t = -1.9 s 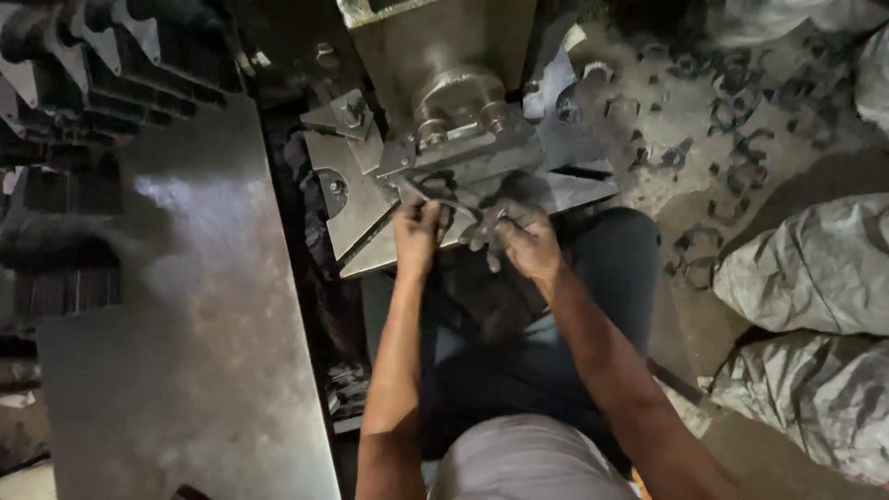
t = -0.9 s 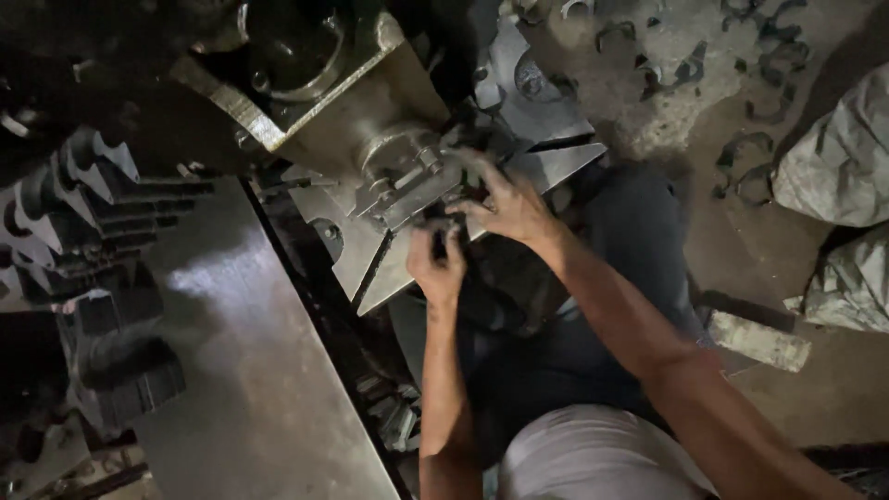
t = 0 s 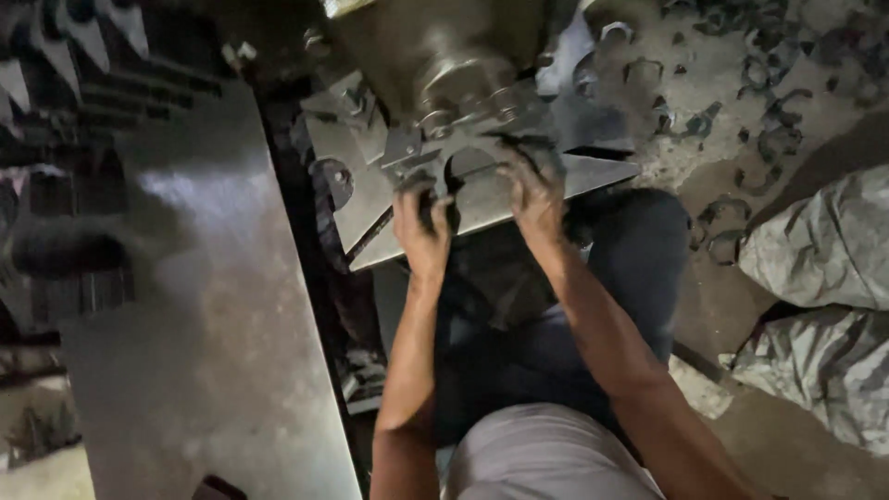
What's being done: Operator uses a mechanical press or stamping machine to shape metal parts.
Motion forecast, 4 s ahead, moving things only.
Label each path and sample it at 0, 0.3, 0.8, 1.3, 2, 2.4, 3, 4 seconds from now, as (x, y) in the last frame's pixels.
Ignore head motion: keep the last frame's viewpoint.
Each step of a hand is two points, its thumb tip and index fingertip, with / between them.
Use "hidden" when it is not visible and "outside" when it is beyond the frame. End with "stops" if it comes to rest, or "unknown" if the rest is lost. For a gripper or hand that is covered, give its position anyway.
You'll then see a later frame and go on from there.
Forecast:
tall stack of metal bracket plates: (67, 187) (67, 187) (67, 187) (67, 187) (67, 187) (67, 187) hidden (112, 313)
left hand: (442, 203)/(424, 185) (439, 194)/(429, 185) (442, 194)/(431, 187) (400, 190)/(397, 183) (399, 189)/(399, 190) (414, 226)/(411, 218) (335, 307)/(329, 296) (384, 319)/(378, 292)
right hand: (510, 168)/(501, 149) (514, 167)/(507, 154) (517, 167)/(512, 152) (531, 165)/(538, 149) (474, 217)/(474, 211) (464, 223)/(468, 220) (471, 234)/(471, 226) (129, 387)/(45, 353)

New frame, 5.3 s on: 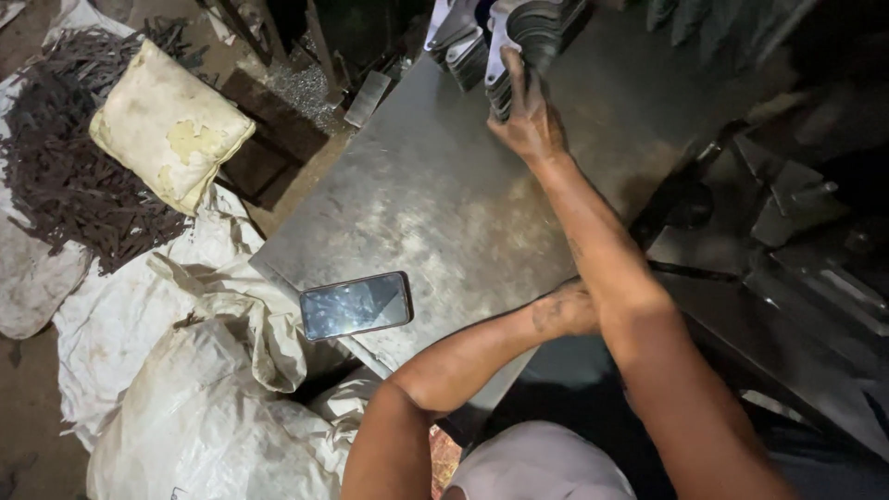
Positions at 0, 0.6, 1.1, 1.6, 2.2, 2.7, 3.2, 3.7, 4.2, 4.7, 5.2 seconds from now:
tall stack of metal bracket plates: (518, 42) (545, 79) (564, 140) (575, 165) (561, 159) (594, 148) (594, 157) (590, 155) (588, 161) (586, 160) (601, 151)
left hand: (599, 310)/(630, 296) (597, 327)/(608, 315) (588, 285)/(594, 282) (528, 166)/(550, 130) (513, 147)/(546, 142) (564, 128)/(585, 112) (580, 128)/(597, 126) (566, 142)/(582, 123) (553, 140)/(584, 106) (559, 142)/(569, 133) (564, 139)/(579, 99)
right hand: (494, 109)/(507, 47) (529, 158)/(544, 101) (557, 229)/(571, 170) (556, 258)/(593, 190) (585, 174)/(582, 157) (621, 173)/(627, 156) (611, 183)/(594, 185) (616, 182)/(599, 167) (621, 181)/(608, 168) (616, 178)/(614, 162) (642, 176)/(647, 155)

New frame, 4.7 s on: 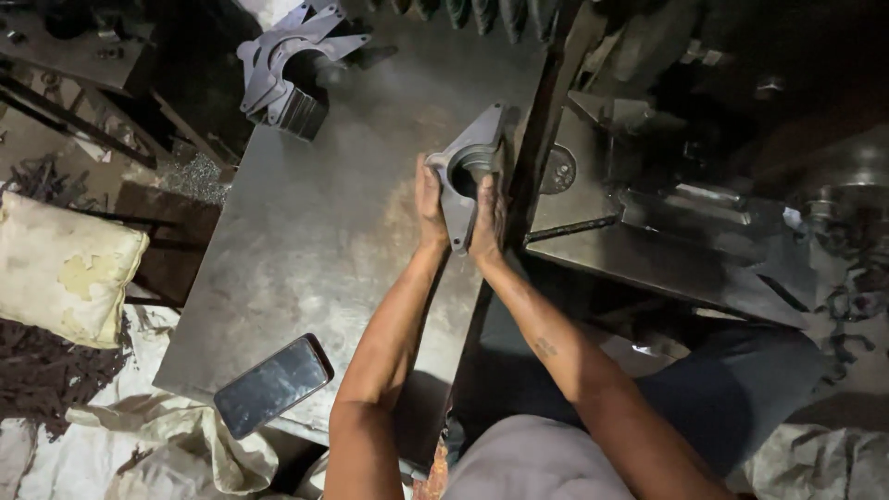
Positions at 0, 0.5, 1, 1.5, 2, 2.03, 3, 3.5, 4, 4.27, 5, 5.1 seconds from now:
tall stack of metal bracket plates: (463, 174) (464, 167) (458, 163) (465, 172) (444, 171) (442, 171) (451, 169) (457, 159) (458, 177) (458, 176) (473, 159) (473, 159)
short stack of metal bracket plates: hidden hidden hidden hidden hidden hidden (463, 191) (478, 184) (524, 213) (557, 221) (571, 204) (585, 185)
left hand: (427, 170)/(437, 156) (422, 172)/(426, 129) (415, 168)/(435, 135) (429, 177)/(429, 151) (390, 177)/(414, 137) (388, 177)/(412, 137) (415, 166)/(433, 132) (423, 166)/(443, 134) (416, 170)/(435, 131) (421, 167)/(440, 133) (424, 164)/(435, 132) (432, 160)/(439, 135)
right hand: (490, 183)/(487, 166) (499, 180)/(501, 158) (508, 176)/(511, 151) (489, 177)/(478, 161) (414, 238)/(451, 175) (413, 237)/(449, 175) (469, 225)/(470, 176) (479, 193)/(475, 207) (550, 243)/(534, 241) (574, 249)/(561, 250) (584, 247)/(623, 233) (593, 270)/(616, 249)

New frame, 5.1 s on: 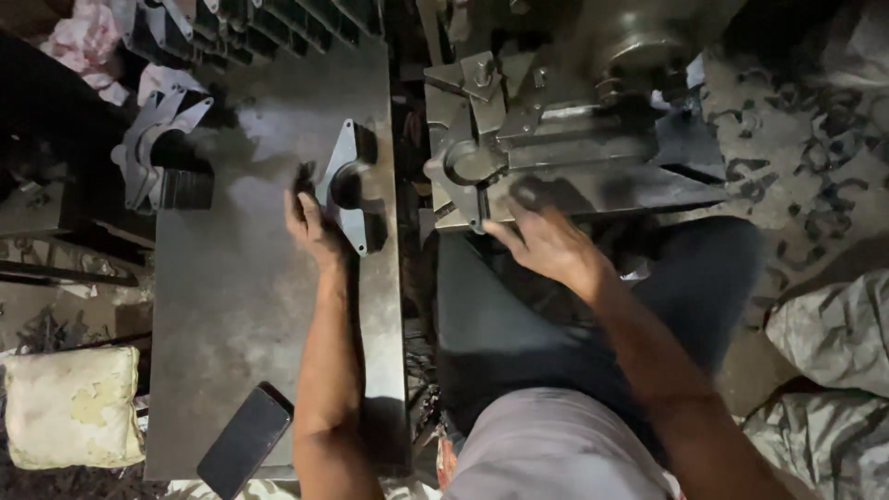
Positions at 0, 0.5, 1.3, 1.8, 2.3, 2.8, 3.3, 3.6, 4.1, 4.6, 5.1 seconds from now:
flat metal bracket plate: hidden hidden (546, 154) (544, 150) (561, 145) (551, 145) (566, 150) (572, 147) (584, 132) (599, 76) (589, 95)
left hand: (299, 190)/(303, 164) (417, 163)/(415, 176) (537, 155)/(534, 162) (552, 189)/(551, 192) (546, 190)/(539, 174) (524, 134)/(529, 116) (551, 161)/(555, 146) (553, 169)/(552, 156) (556, 177)/(555, 164) (577, 106)/(567, 72) (543, 132)/(546, 127)
right hand: (491, 223)/(510, 193) (527, 224)/(523, 214) (575, 175)/(565, 190) (571, 159)/(567, 177) (582, 139)/(577, 163) (610, 133)/(591, 122) (572, 156)/(569, 139) (569, 169)/(565, 146) (588, 123)/(627, 76) (609, 129)/(633, 103) (636, 117)/(626, 104)

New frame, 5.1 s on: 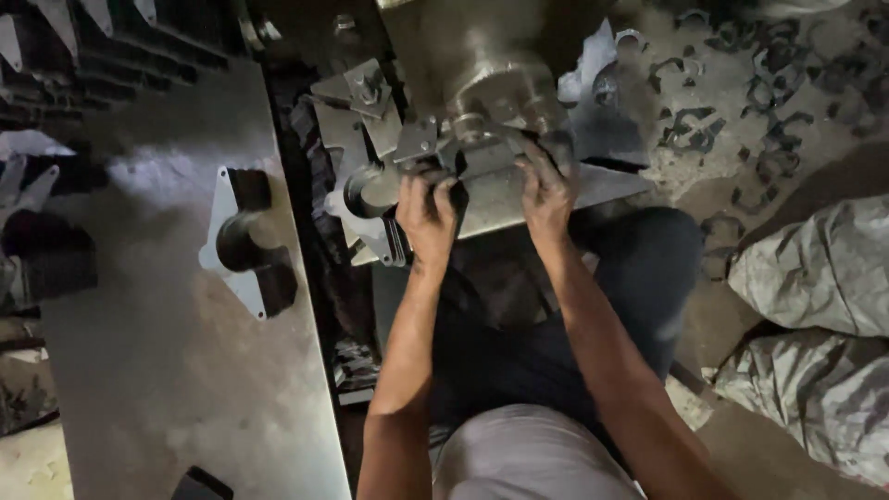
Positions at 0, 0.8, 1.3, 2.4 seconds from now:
flat metal bracket plate: hidden hidden (430, 215) (429, 186)
left hand: (441, 182)/(441, 179) (350, 198)/(327, 191) (409, 188)/(389, 178) (421, 205)/(419, 204)
right hand: (531, 157)/(522, 141) (546, 170)/(552, 156) (528, 199)/(524, 224) (454, 183)/(458, 207)

